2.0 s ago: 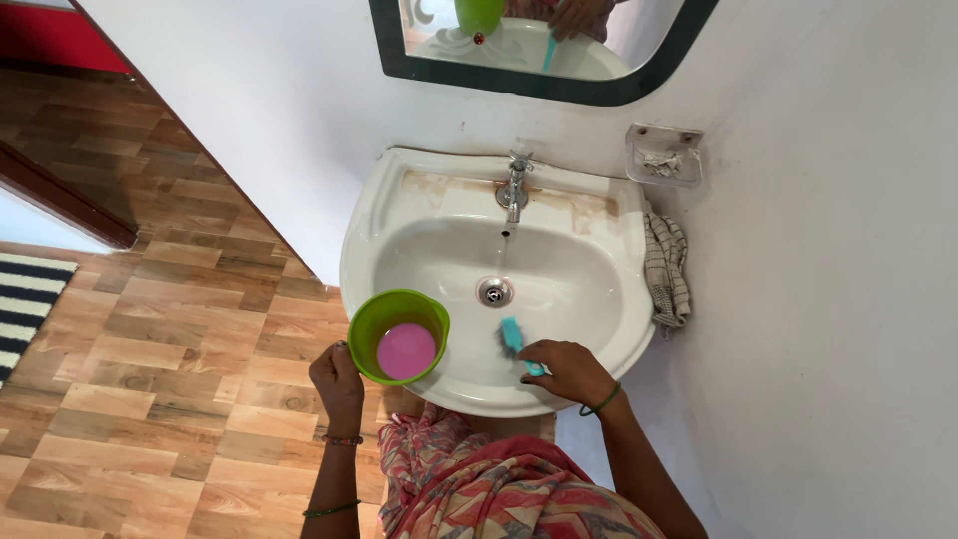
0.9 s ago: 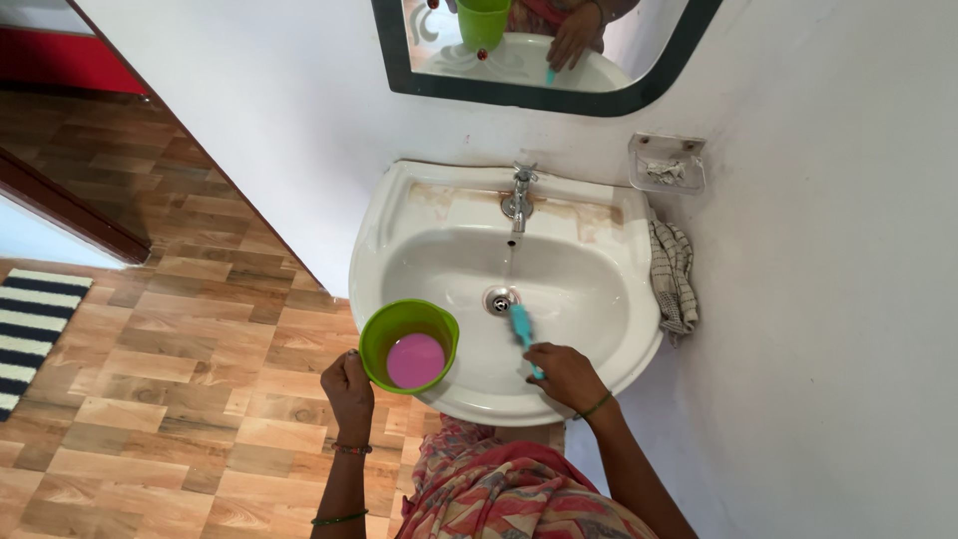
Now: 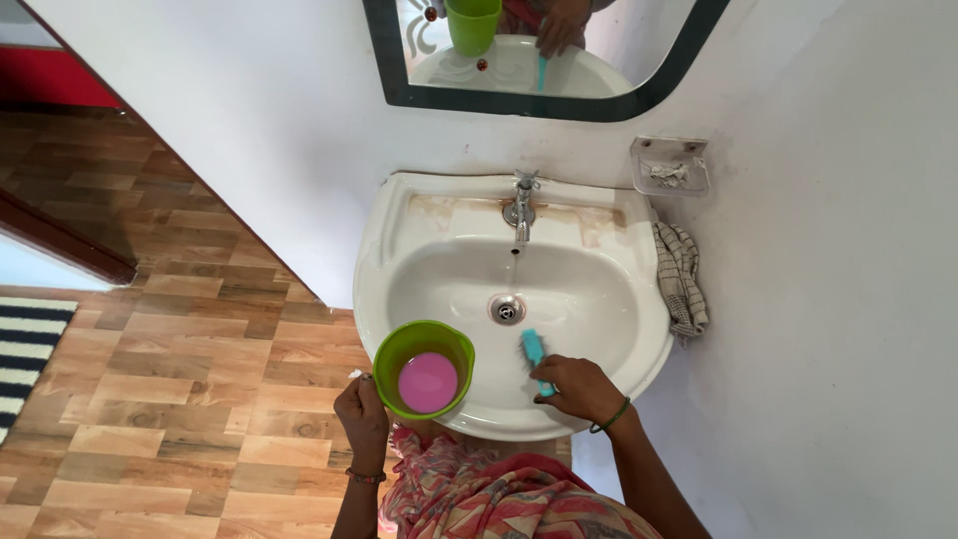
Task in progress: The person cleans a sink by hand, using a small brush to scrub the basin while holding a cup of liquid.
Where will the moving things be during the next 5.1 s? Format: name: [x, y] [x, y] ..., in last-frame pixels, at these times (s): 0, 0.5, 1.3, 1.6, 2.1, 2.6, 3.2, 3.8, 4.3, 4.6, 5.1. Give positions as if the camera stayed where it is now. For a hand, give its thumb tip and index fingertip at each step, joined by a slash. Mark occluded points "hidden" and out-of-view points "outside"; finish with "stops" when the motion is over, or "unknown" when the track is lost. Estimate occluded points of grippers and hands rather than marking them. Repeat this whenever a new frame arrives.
green plastic mug: [424, 370] [424, 376] [431, 343] [428, 335] [439, 308] [467, 294] [471, 286] [469, 282] [469, 281] [470, 281] [441, 290]
teal scrub brush: [537, 361] [521, 346] [531, 333] [539, 330] [524, 327] [519, 325] [522, 330] [512, 331] [521, 325] [511, 337] [523, 322]
left hand: [366, 376]/[373, 405] [365, 383]/[372, 407] [390, 367]/[390, 374] [400, 358]/[392, 360] [417, 323]/[406, 320] [457, 301]/[445, 296] [470, 294]/[458, 287] [473, 294]/[461, 286] [475, 295]/[463, 286] [475, 293]/[463, 284] [407, 288]/[406, 296]
right hand: [543, 401]/[537, 379] [529, 388]/[523, 367] [539, 381]/[527, 358] [543, 377]/[533, 352] [539, 372]/[526, 351] [536, 369]/[523, 345] [536, 376]/[526, 350] [527, 372]/[517, 343] [534, 373]/[525, 344] [524, 385]/[514, 355] [528, 372]/[521, 344]

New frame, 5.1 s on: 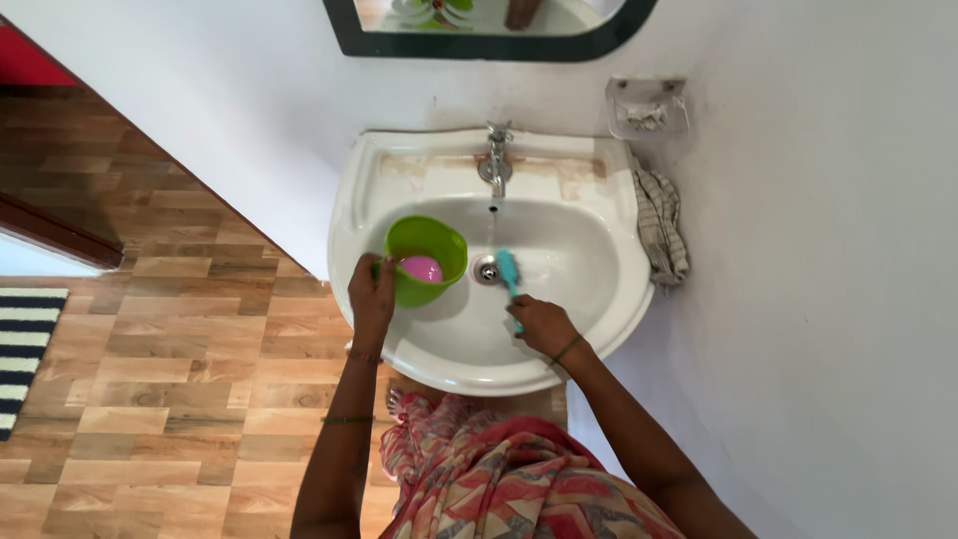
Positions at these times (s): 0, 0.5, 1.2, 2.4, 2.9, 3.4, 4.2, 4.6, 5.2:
green plastic mug: [424, 259] [386, 310] [379, 316] [381, 315] [382, 313] [382, 314] [382, 317] [381, 317] [374, 319]
teal scrub brush: [512, 287] [518, 291] [498, 321] [490, 321] [514, 330] [526, 337] [523, 333] [532, 327] [554, 325]
left hand: [388, 259]/[388, 267] [332, 324]/[343, 339] [327, 338]/[345, 368] [328, 337]/[347, 368] [330, 336]/[348, 368] [332, 338]/[349, 369] [330, 339]/[348, 373] [330, 339]/[346, 372] [323, 338]/[339, 368]
right hand: [519, 337]/[511, 310] [523, 341]/[515, 315] [513, 358]/[501, 338] [507, 358]/[495, 336] [520, 370]/[514, 346] [539, 371]/[530, 352] [537, 378]/[527, 353] [544, 369]/[534, 345] [568, 365]/[555, 348]

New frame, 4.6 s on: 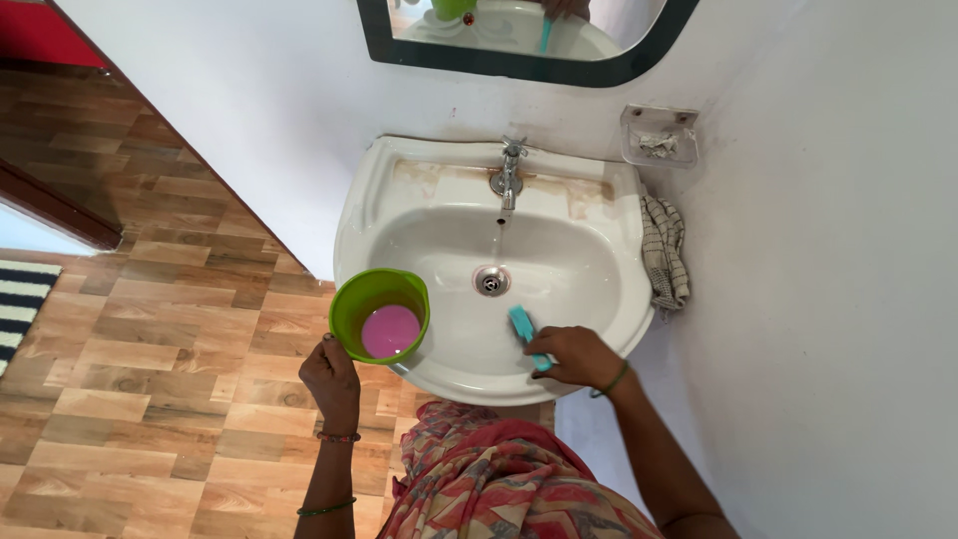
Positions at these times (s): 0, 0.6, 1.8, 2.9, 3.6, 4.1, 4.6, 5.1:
teal scrub brush: [528, 337] [550, 336] [555, 287] [506, 264] [453, 262] [463, 296] [486, 315] [493, 329]
left hand: [328, 335]/[341, 368] [320, 333]/[334, 364] [322, 323]/[327, 354] [322, 324]/[328, 355] [331, 326]/[338, 354] [327, 326]/[334, 356] stops
right hand: [537, 379]/[530, 355] [561, 376]/[549, 359] [567, 309]/[553, 298] [526, 289]/[516, 276] [482, 283]/[470, 270] [474, 324]/[469, 308] [486, 349]/[485, 329] [488, 367]/[491, 344]

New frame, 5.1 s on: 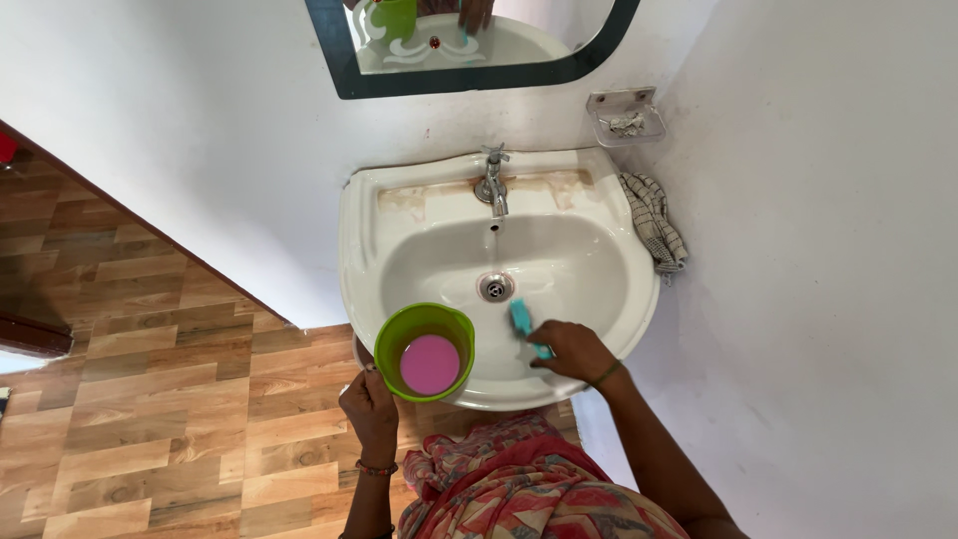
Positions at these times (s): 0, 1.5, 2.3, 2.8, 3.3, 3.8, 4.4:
teal scrub brush: [528, 328] [528, 348] [548, 345] [547, 346] [549, 328] [552, 326] [521, 347]
right hand: [534, 365]/[530, 343] [542, 375]/[536, 358] [563, 385]/[554, 366] [559, 383]/[554, 365] [560, 368]/[552, 351] [562, 361]/[556, 345] [534, 375]/[528, 356]

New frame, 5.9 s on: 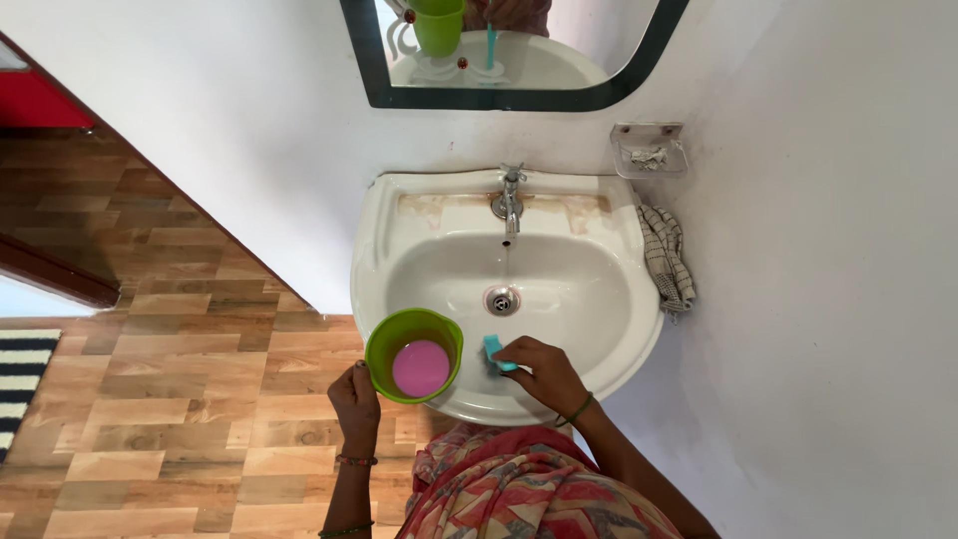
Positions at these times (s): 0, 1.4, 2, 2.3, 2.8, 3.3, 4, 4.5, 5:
teal scrub brush: [498, 356] [501, 316] [481, 278] [488, 288] [510, 315] [528, 335] [532, 323] [544, 333] [558, 345]
right hand: [507, 375]/[497, 358] [507, 339]/[496, 329] [511, 306]/[499, 298] [511, 301]/[501, 297] [536, 323]/[520, 319] [534, 353]/[521, 339] [537, 345]/[523, 331] [544, 358]/[532, 343] [565, 372]/[553, 361]

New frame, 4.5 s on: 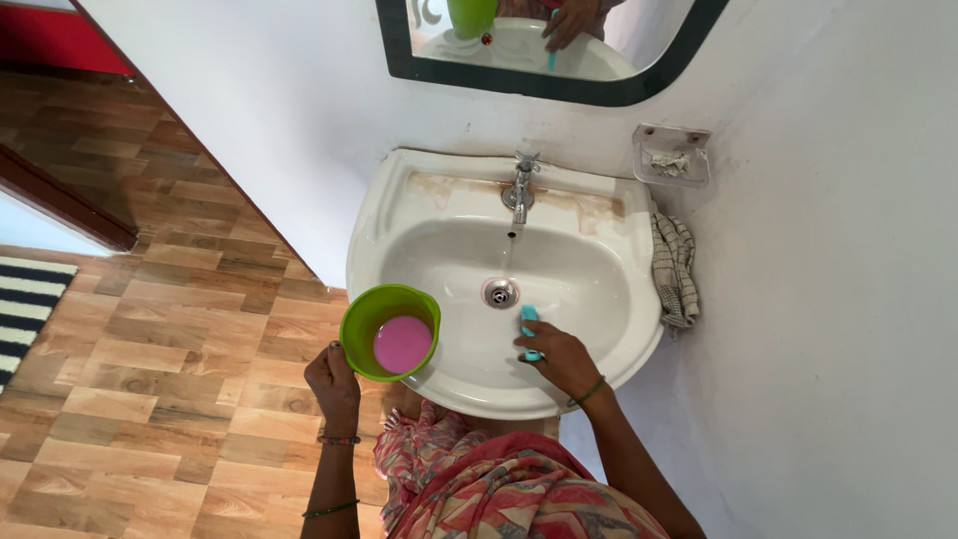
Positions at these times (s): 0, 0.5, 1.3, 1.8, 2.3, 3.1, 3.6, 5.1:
teal scrub brush: [531, 332] [545, 347] [554, 312] [551, 283] [524, 264] [467, 236] [449, 213] [507, 282]
right hand: [528, 358]/[518, 341] [548, 375]/[537, 362] [577, 334]/[556, 331] [567, 303]/[554, 296] [543, 298]/[534, 286] [501, 274]/[484, 262] [460, 259]/[453, 243] [519, 317]/[513, 301]

